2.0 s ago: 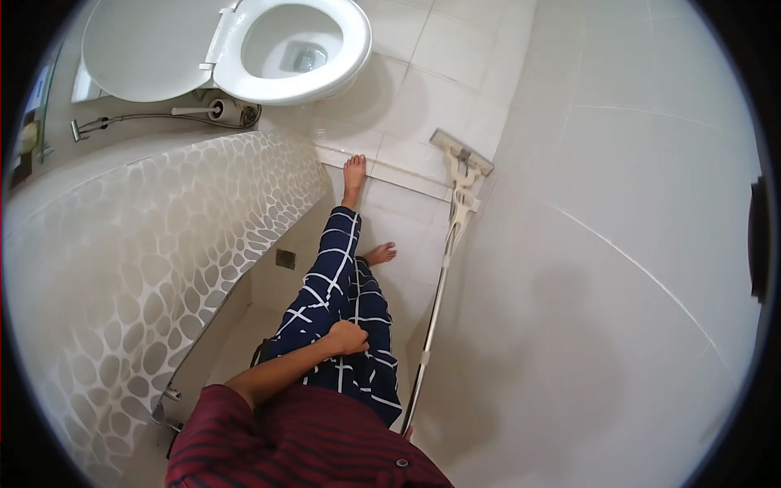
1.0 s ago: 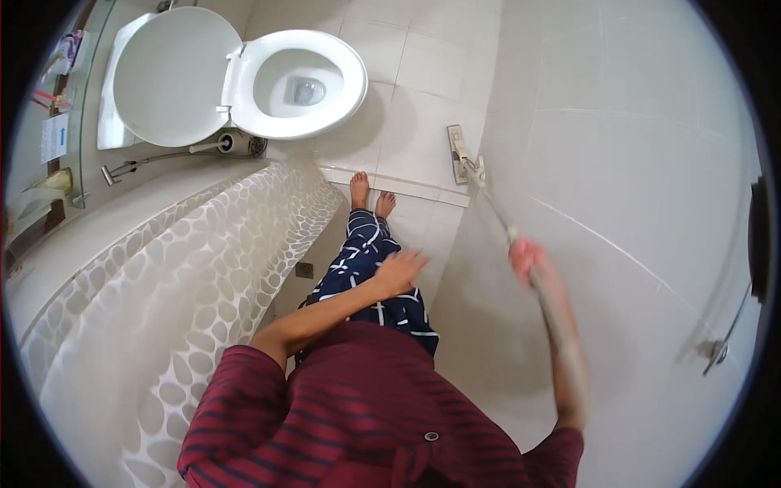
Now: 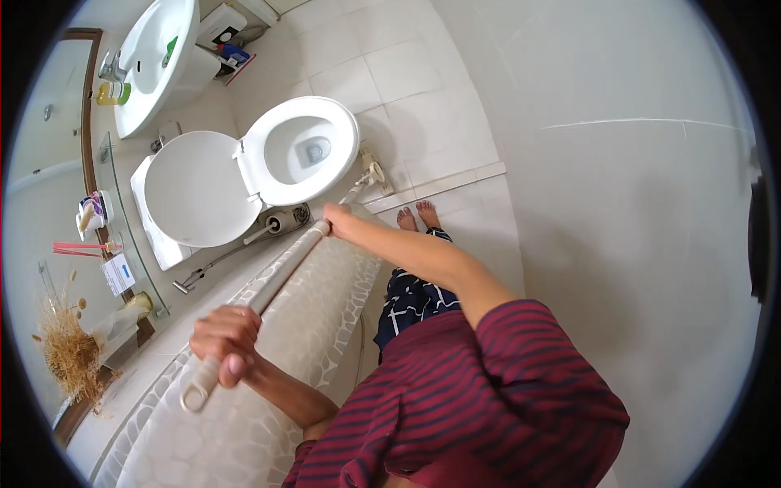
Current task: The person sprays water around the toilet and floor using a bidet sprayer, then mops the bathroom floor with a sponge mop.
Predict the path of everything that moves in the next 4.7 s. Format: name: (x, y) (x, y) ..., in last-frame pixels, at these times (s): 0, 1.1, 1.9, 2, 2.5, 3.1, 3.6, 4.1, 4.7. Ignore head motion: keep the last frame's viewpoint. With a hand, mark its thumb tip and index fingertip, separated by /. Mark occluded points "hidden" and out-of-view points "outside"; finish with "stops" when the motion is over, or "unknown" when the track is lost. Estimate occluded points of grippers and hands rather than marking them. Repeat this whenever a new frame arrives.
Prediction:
sponge mop with metal handle: (320, 229) (354, 228) (455, 318) (452, 328) (443, 354) (465, 340) (460, 343) (502, 275) (480, 244)
left hand: (236, 362)/(238, 357) (372, 344)/(358, 329) (391, 282)/(404, 267) (379, 300)/(392, 287) (408, 328)/(406, 330) (391, 318)/(392, 320) (425, 331)/(418, 338) (480, 268)/(459, 260) (502, 270)/(500, 272)
right hand: (324, 213)/(327, 208) (340, 208)/(344, 209) (499, 404)/(486, 399) (494, 399)/(487, 394) (446, 370)/(456, 366) (518, 375)/(519, 368) (467, 358)/(481, 351) (515, 294)/(523, 296) (545, 372)/(550, 351)

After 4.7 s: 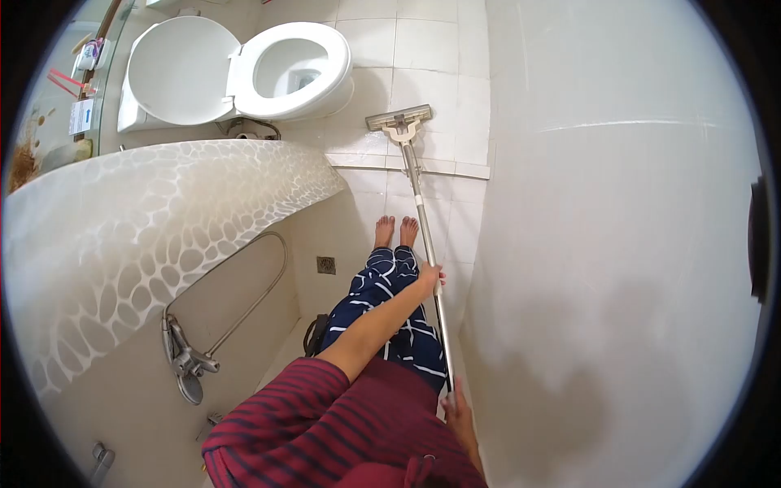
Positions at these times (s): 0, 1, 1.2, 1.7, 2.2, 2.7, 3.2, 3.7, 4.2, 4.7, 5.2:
sponge mop with metal handle: (423, 220) (418, 101) (441, 195) (444, 16) (462, 213) (458, 121) (453, 75) (450, 196) outside outside outside
left hand: (440, 264)/(437, 265) (407, 275)/(400, 257) (404, 275)/(400, 270) (395, 248)/(384, 249) (400, 274)/(391, 272) (392, 248)/(381, 249) (389, 281)/(379, 280) (404, 270)/(393, 266) (404, 166)/(391, 183) (452, 41)/(445, 47) outside
right hand: (444, 399)/(460, 377) (457, 210)/(461, 193) (449, 375)/(458, 360) (461, 68)/(466, 58) (441, 382)/(453, 369) (447, 247)/(459, 235) (455, 146)/(462, 131) (474, 382)/(486, 365) (423, 52)/(426, 35) outside outside

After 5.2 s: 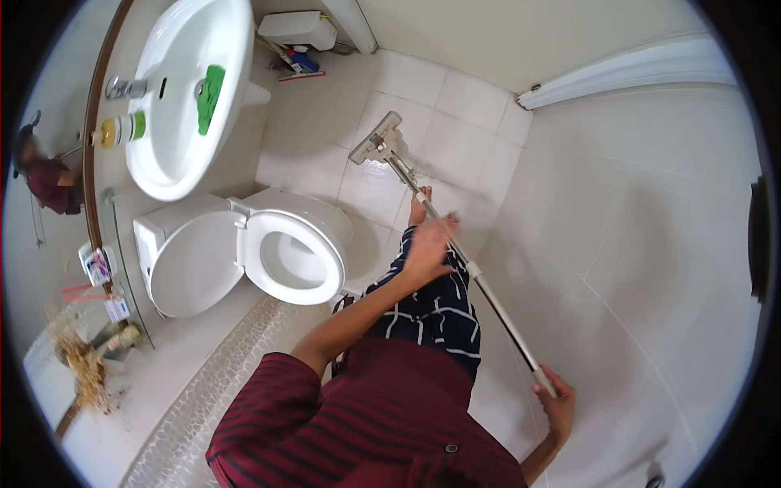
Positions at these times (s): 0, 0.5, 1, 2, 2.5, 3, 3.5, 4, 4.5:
sponge mop with metal handle: (459, 250) (484, 181) (439, 161) (407, 198) (354, 203) (408, 227) (386, 247) (370, 249) (396, 309)
left hand: (455, 261)/(456, 233) (476, 191)/(474, 186) (428, 171)/(426, 169) (430, 229)/(427, 229) (338, 207)/(341, 205) (435, 260)/(436, 259) (398, 267)/(401, 261) (350, 230)/(355, 224) (401, 344)/(400, 344)
right hand: (535, 390)/(545, 368) (599, 279)/(602, 254) (536, 227)/(535, 212) (552, 305)/(550, 285) (423, 251)/(425, 243) (528, 354)/(533, 342) (482, 355)/(485, 345) (427, 313)/(429, 305) (415, 438)/(415, 439)

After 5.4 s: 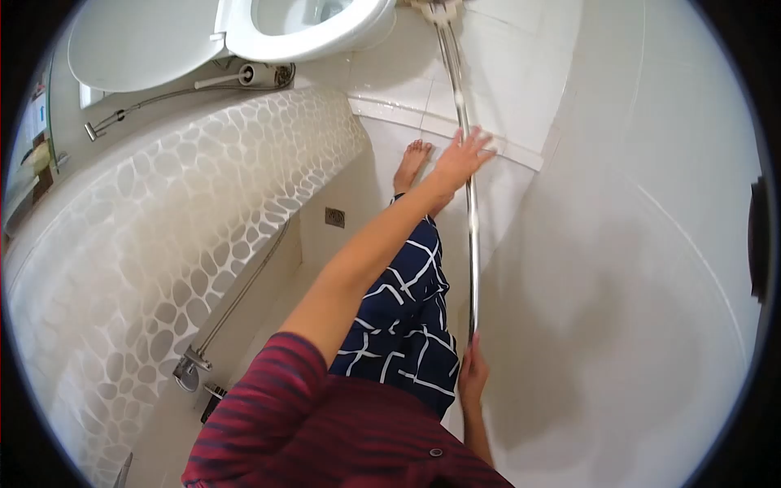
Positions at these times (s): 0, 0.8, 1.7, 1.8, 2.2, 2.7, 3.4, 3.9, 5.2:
sponge mop with metal handle: (465, 128) (444, 262) (481, 272) (483, 292) (512, 320) (489, 350) (442, 427) (453, 407) (450, 402)
left hand: (468, 167)/(494, 151) (439, 245)/(441, 242) (462, 304)/(468, 300) (464, 312)/(463, 307) (489, 329)/(493, 325) (462, 344)/(465, 340) (433, 428)/(439, 426) (443, 481)/(448, 478) (427, 484)/(432, 481)
right hand: (468, 354)/(476, 337) (433, 441)/(445, 430) (420, 435)/(438, 426) (417, 446)/(434, 439) (453, 454)/(470, 449) (429, 467)/(442, 462) (423, 474)/(434, 466) (481, 360)/(479, 357) (482, 354)/(478, 354)

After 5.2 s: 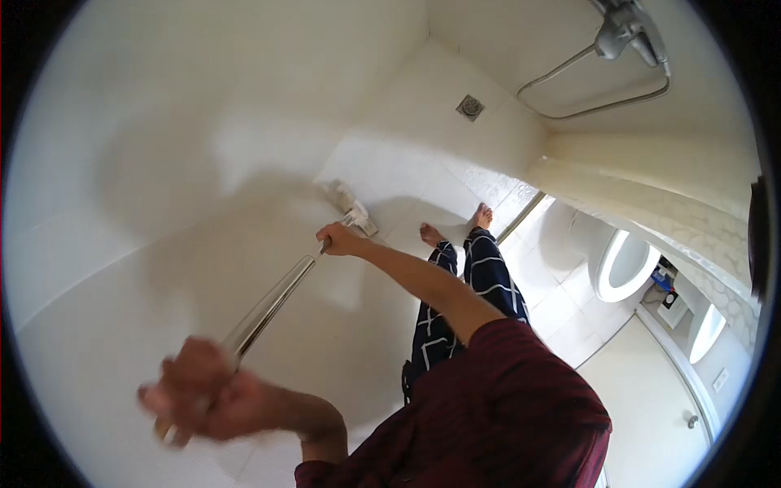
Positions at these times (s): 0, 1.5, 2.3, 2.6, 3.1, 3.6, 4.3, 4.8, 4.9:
sponge mop with metal handle: (315, 259) (514, 190) (513, 82) (517, 173) (595, 126) (584, 109) (456, 66) (421, 75) (453, 94)
left hand: (159, 386)/(184, 391) (591, 66)/(571, 73) unknown
right hand: (326, 251)/(325, 244) (471, 213)/(473, 214) (468, 101)/(475, 102) (472, 199)/(476, 203) (541, 137)/(544, 141) (545, 123)/(546, 124) (470, 97)/(474, 96) (446, 110)/(453, 108) (466, 134)/(471, 133)

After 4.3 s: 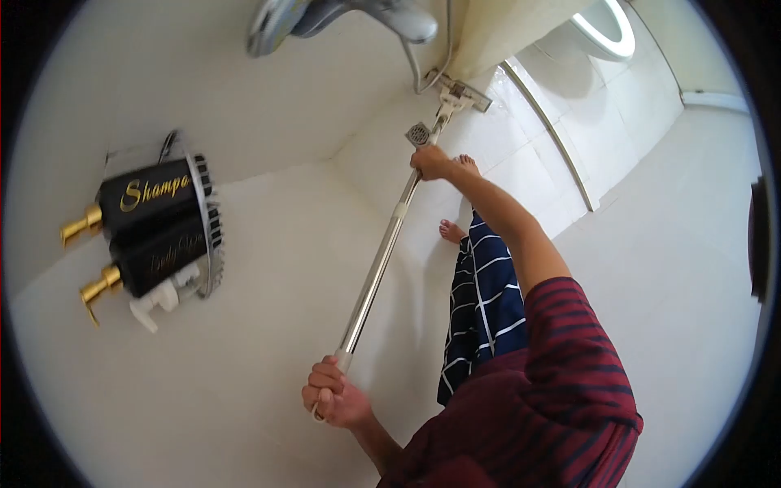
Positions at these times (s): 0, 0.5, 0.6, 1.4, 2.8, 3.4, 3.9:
sponge mop with metal handle: (403, 207) (418, 262) (442, 221) (341, 278) (347, 315) (326, 337) (309, 374)
left hand: (327, 389)/(331, 398) (329, 458)/(335, 460) (344, 406)/(351, 411) (271, 453)/(284, 458) outside outside outside
right hand: (422, 173)/(421, 169) (442, 210)/(441, 203) (469, 188)/(468, 182) (382, 245)/(378, 239) (370, 180)/(385, 177) (364, 169)/(378, 173) (332, 244)/(347, 235)

